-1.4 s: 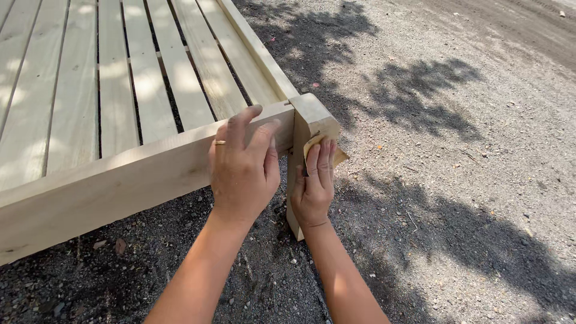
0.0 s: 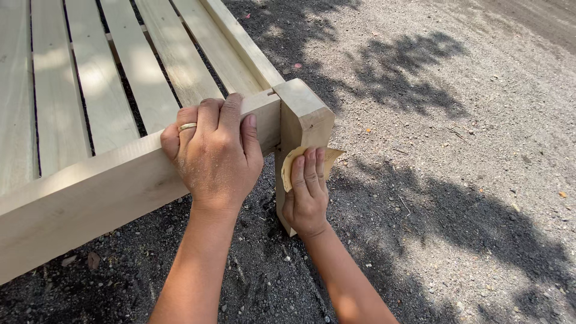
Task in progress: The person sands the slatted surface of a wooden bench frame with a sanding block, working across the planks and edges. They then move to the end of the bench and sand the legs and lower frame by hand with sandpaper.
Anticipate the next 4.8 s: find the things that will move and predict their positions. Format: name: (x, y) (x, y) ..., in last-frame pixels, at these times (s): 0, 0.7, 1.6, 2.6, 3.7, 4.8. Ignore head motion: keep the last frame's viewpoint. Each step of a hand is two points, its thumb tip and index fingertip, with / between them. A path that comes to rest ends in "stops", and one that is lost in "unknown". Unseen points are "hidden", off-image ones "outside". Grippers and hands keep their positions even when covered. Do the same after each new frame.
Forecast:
folded tan and black sandpaper: (308, 162) (313, 147) (300, 147) (311, 158) (314, 142) (303, 222)
left hand: (251, 119)/(236, 98) (249, 124)/(236, 101) (247, 125)/(236, 104) (235, 131)/(231, 112) (231, 131)/(227, 111) (221, 138)/(222, 117)
right hand: (299, 176)/(303, 150) (298, 171)/(304, 147) (286, 175)/(288, 152) (293, 183)/(310, 161) (307, 179)/(321, 152) (302, 217)/(294, 212)

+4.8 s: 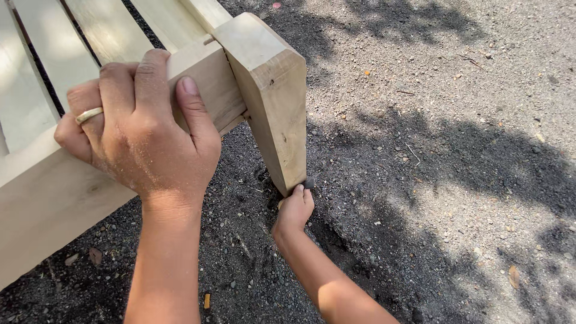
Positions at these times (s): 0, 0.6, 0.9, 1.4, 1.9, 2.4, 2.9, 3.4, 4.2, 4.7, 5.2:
folded tan and black sandpaper: (306, 184) (295, 193) (298, 180) (303, 169) (299, 155) (298, 165) (294, 179) (295, 186) (281, 149) (275, 180) (283, 146)
left hand: (175, 104)/(168, 75) (182, 79)/(165, 53) (189, 69)/(162, 45) (245, 83)/(158, 25) (253, 89)/(166, 17) (248, 85)/(168, 14) (240, 85)/(161, 12) (237, 82)/(165, 16) (211, 86)/(165, 31) (221, 188)/(226, 176) (213, 203)/(221, 193)
right hand: (304, 180)/(295, 175) (305, 180)/(301, 174) (311, 170)/(301, 164) (319, 159)/(309, 153) (312, 145)/(306, 139) (310, 151)/(303, 144) (305, 159)/(298, 150) (310, 165)/(306, 157) (289, 131)/(282, 115) (288, 154)/(279, 153) (252, 170)/(291, 134)

